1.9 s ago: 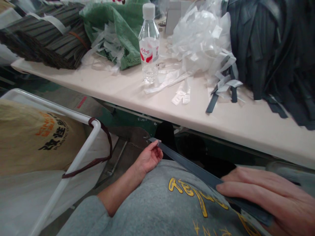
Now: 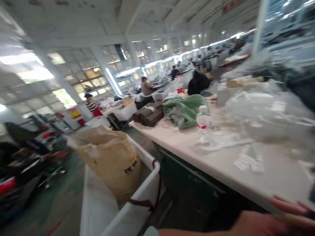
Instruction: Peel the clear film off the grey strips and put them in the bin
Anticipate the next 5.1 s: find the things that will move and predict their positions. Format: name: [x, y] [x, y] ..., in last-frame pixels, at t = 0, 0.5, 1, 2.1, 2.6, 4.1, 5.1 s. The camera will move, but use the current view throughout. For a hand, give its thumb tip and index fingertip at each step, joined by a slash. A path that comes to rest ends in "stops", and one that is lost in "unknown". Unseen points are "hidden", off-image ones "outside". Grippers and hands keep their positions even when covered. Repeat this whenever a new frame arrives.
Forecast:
clear film sleeve: hidden hidden hidden hidden [249, 161] [264, 196] [272, 184]

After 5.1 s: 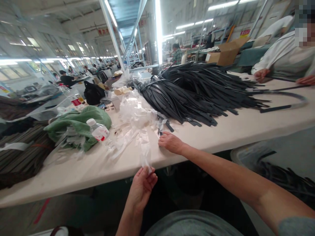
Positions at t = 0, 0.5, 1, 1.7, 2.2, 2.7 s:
grey strip: [160, 132] [213, 114] outside [184, 181] [200, 191] [201, 189]
clear film sleeve: [146, 157] [150, 155] [165, 161] [169, 165] [173, 166] [182, 169]
left hand: [149, 167]/[149, 170] [155, 166]/[154, 165] [172, 167]/[173, 169] [182, 176]/[182, 177] [189, 180]/[190, 181] [210, 194]/[211, 195]
right hand: [161, 144]/[162, 148] [258, 109]/[248, 110] [235, 183]/[223, 166] [189, 183]/[181, 165] [209, 192]/[199, 172] [226, 207]/[213, 183]

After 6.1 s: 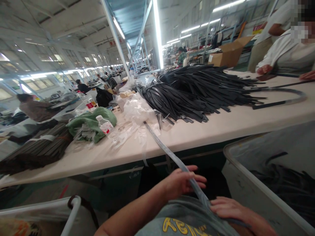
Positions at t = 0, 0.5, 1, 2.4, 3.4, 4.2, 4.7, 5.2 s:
grey strip: [190, 177] [175, 185] [199, 184] hidden hidden hidden hidden hidden
clear film sleeve: [170, 153] [168, 175] [197, 193] hidden hidden hidden hidden hidden
clear film sleeve: [144, 154] [144, 154] [144, 154] [144, 151] [146, 156] [151, 154] [179, 143] [174, 145]
grey strip: hidden hidden hidden hidden hidden [185, 118] [199, 172] [205, 189]
left hand: [193, 172]/[196, 168] [168, 131]/[172, 130] [202, 166]/[203, 161] [148, 163]/[147, 162] [156, 171]/[159, 176] [159, 161]/[160, 165] [184, 144]/[187, 147] [181, 148]/[181, 151]
right hand: [229, 222]/[216, 216] [215, 184]/[206, 184] [210, 146]/[200, 144] [241, 150]/[236, 141] [164, 139]/[162, 138] [188, 124]/[191, 125] [224, 203]/[226, 214] outside

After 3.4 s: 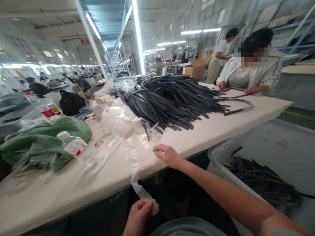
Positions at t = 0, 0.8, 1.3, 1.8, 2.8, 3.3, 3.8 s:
clear film sleeve: [136, 180] [144, 177] [178, 157] [174, 162] [161, 167] [163, 178] [163, 193]
grey strip: hidden [175, 127] [198, 188] [205, 205] [187, 190] [187, 200] [203, 215]
left hand: [152, 199]/[154, 202] [155, 185]/[155, 189] [181, 159]/[183, 161] [178, 164]/[178, 167] [161, 167]/[163, 170] [168, 182]/[169, 183] [178, 198]/[179, 197]
right hand: [156, 153]/[154, 152] [179, 133]/[181, 134] [226, 218]/[229, 231] outside [206, 212]/[211, 228] [201, 209]/[193, 204] [219, 222]/[202, 197]

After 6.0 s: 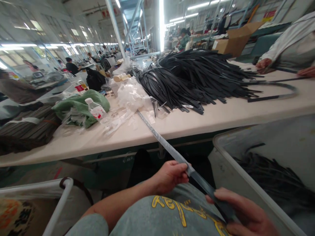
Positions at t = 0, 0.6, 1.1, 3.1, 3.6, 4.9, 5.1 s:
clear film sleeve: [165, 144] [175, 158] [170, 176] hidden hidden hidden hidden
grey strip: [192, 174] [182, 167] [175, 181] hidden hidden hidden hidden
clear film sleeve: hidden hidden hidden [134, 121] [144, 140] hidden hidden
left hand: [189, 166]/[190, 168] [162, 137]/[167, 137] [173, 139]/[177, 139] [137, 127]/[138, 129] [147, 151]/[149, 153] unknown
right hand: [226, 220]/[216, 201] [218, 196]/[209, 199] [203, 152]/[196, 152] [224, 154]/[222, 143] [150, 143]/[150, 149] [170, 106]/[172, 105] [178, 109]/[180, 113]

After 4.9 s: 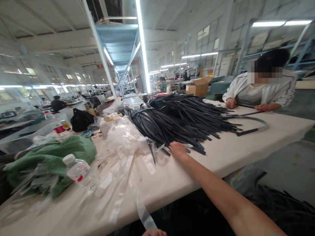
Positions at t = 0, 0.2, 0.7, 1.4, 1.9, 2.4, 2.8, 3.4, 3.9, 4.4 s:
clear film sleeve: hidden hidden [173, 178] [173, 211] [149, 212] [149, 216] [155, 224] [167, 226] [180, 231] [186, 235]
pair of grey strips: [168, 146] [176, 151] [218, 230] outside outside outside outside outside outside outside
right hand: [168, 147]/[169, 145] [179, 152]/[182, 156] unknown

